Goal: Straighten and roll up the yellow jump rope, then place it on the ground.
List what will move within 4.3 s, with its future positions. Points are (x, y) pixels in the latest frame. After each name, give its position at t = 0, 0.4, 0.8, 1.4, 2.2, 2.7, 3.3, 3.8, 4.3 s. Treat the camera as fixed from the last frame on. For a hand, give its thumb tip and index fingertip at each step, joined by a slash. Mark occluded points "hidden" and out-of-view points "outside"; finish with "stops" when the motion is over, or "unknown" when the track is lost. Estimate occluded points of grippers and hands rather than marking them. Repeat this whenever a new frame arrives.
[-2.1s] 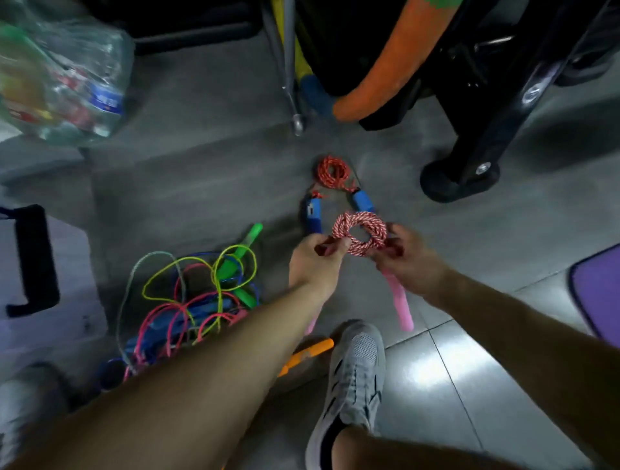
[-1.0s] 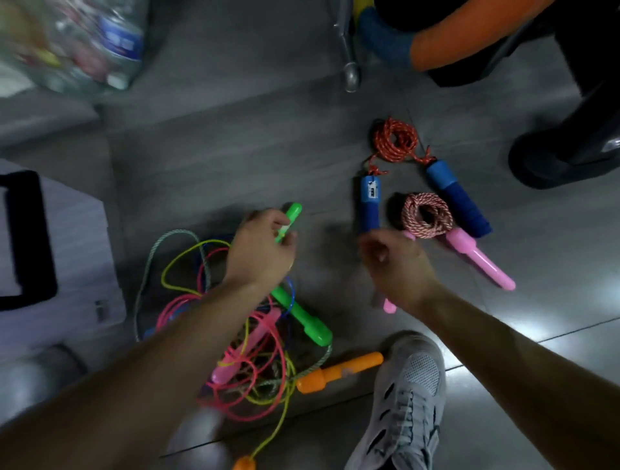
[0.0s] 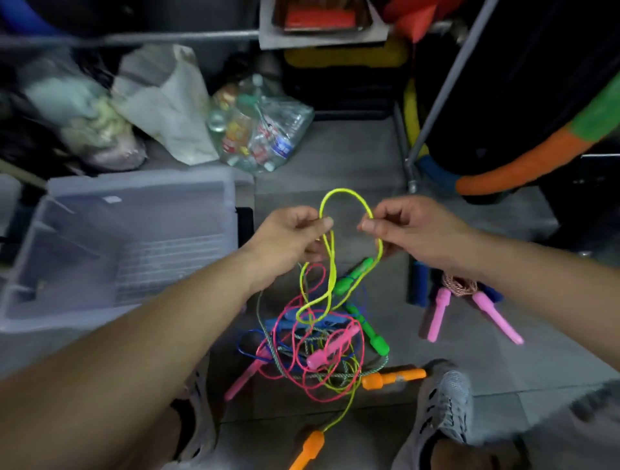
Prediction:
yellow jump rope with orange handles: (334, 252) (314, 306) (315, 395) (389, 239) (316, 327) (370, 295) (314, 302) (352, 285) (365, 239)
left hand: (330, 225)/(328, 231) (313, 210)/(303, 224) (316, 204)/(292, 227) (393, 280)/(386, 245) (335, 192)/(341, 195) (392, 304)/(375, 272) (344, 198)/(329, 196) (384, 289)/(384, 287) (324, 161)/(343, 202)
right hand: (360, 224)/(368, 235) (363, 145)/(369, 173) (365, 190)/(355, 224) (395, 125)/(360, 153) (337, 272)/(337, 273) (420, 135)/(409, 153) (329, 282)/(342, 296) (397, 158)/(385, 163) (386, 239)/(394, 254)

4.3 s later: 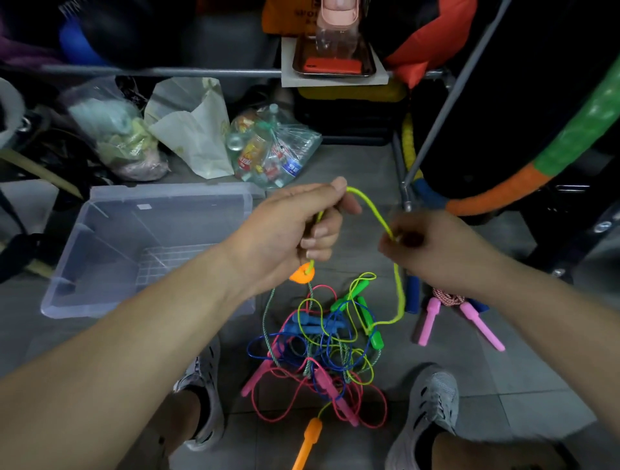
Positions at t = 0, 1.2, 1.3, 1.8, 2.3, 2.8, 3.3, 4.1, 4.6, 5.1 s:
yellow jump rope with orange handles: (373, 233) (346, 251) (346, 249) (336, 242) (307, 195) (351, 252) (350, 219) (339, 209) (362, 254) (297, 178)
left hand: (343, 186)/(356, 214) (362, 235)/(382, 230) (360, 237)/(383, 236) (352, 197)/(381, 207) (313, 170)/(320, 135) (367, 233)/(377, 248) (348, 183)/(398, 182) (351, 226)/(355, 193) (373, 225)/(409, 227) (297, 144)/(299, 141)
right hand: (383, 243)/(390, 255) (383, 209)/(387, 186) (387, 196)/(395, 180) (361, 209)/(371, 240) (359, 297)/(365, 303) (442, 193)/(426, 196) (380, 213)/(371, 237) (381, 253)/(377, 253) (378, 195)/(383, 214) (349, 301)/(359, 306)

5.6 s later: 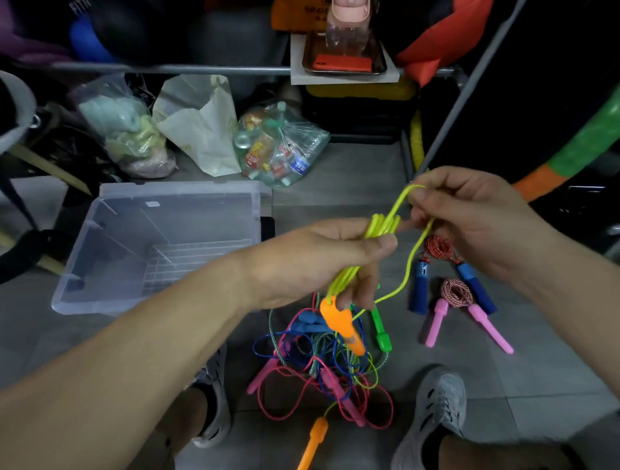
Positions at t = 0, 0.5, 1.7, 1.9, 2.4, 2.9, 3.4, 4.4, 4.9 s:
yellow jump rope with orange handles: (365, 250) (314, 177) (328, 182) (345, 220) (367, 254) (335, 194) (367, 253) (322, 178) (360, 243)
left hand: (394, 246)/(401, 253) (318, 144)/(325, 124) (370, 202)/(347, 157) (404, 270)/(368, 212) (386, 272)/(411, 254) (346, 189)/(356, 159) (403, 290)/(370, 282) (351, 180)/(346, 172) (378, 229)/(385, 247)
right hand: (401, 203)/(408, 199) (352, 277)/(365, 286) (363, 298)/(370, 294) (392, 297)/(403, 302) (395, 221)/(391, 219) (362, 315)/(364, 326) (399, 236)/(412, 250) (359, 287)/(360, 286) (406, 206)/(400, 199)

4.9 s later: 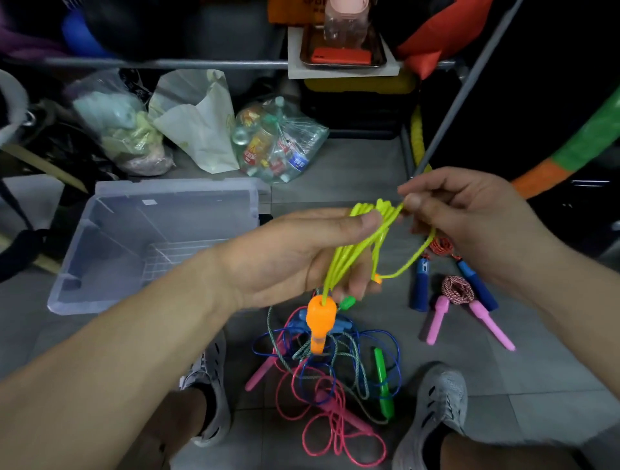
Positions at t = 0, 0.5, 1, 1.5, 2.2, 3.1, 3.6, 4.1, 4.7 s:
yellow jump rope with orange handles: (358, 242) (342, 195) (346, 246) (373, 264) (384, 249) (359, 235) (392, 272) (411, 286) (382, 242)
left hand: (377, 228)/(384, 246) (302, 131)/(371, 159) (378, 217)/(375, 243) (385, 253)/(375, 263) (379, 249)/(366, 248) (342, 221)/(346, 231) (373, 257)/(372, 274) (396, 273)/(396, 283) (365, 222)/(354, 236)
right hand: (406, 203)/(400, 196) (377, 237)/(366, 254) (398, 248)/(401, 251) (391, 219)/(399, 234) (396, 205)/(404, 215) (406, 280)/(403, 269) (450, 181)/(428, 165) (419, 189)/(410, 180) (383, 210)/(355, 229)

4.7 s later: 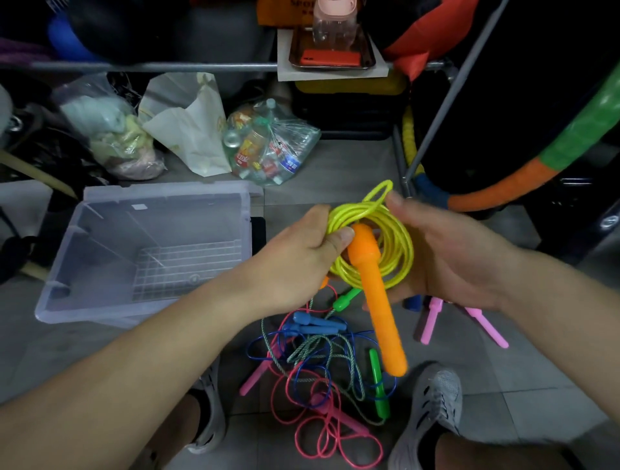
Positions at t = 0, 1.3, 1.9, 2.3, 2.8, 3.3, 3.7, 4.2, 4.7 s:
yellow jump rope with orange handles: (370, 245) (376, 254) (386, 247) (402, 229) (387, 252) (387, 242) (383, 235) (395, 226) (464, 226)
left hand: (352, 225)/(342, 239) (358, 240)/(348, 247) (363, 230)/(357, 225) (336, 296)/(337, 261) (325, 194)/(328, 196) (366, 231)/(340, 203) (391, 243)/(388, 235) (388, 249)/(381, 224) (389, 242)/(393, 261)
right hand: (369, 213)/(344, 232) (365, 207)/(361, 238) (377, 213)/(372, 240) (399, 195)/(407, 223) (374, 221)/(387, 246) (375, 208)/(389, 235) (378, 188)/(367, 217) (392, 195)/(380, 216) (428, 190)/(416, 211)

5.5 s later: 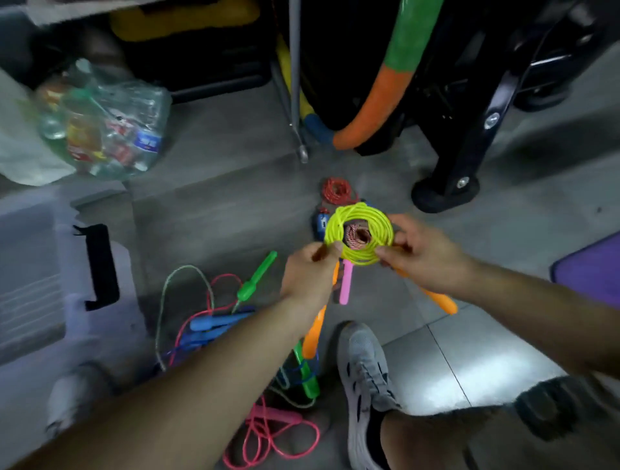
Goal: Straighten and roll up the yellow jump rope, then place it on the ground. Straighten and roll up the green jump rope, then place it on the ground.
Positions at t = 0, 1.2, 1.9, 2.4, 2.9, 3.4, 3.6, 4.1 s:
yellow jump rope with orange handles: (358, 234) (376, 266) (345, 314) stops
green jump rope: (228, 305) (228, 305) (228, 305) (203, 343) outside outside outside outside
left hand: (338, 241)/(342, 259) (358, 295)/(358, 289) (213, 314)/(208, 318) (203, 330)/(204, 312) outside outside outside unknown
right hand: (380, 253)/(374, 230) (387, 288)/(391, 273) (250, 305)/(236, 285) (207, 301)/(214, 297) (2, 405)/(31, 352) outside outside (55, 346)/(99, 344)

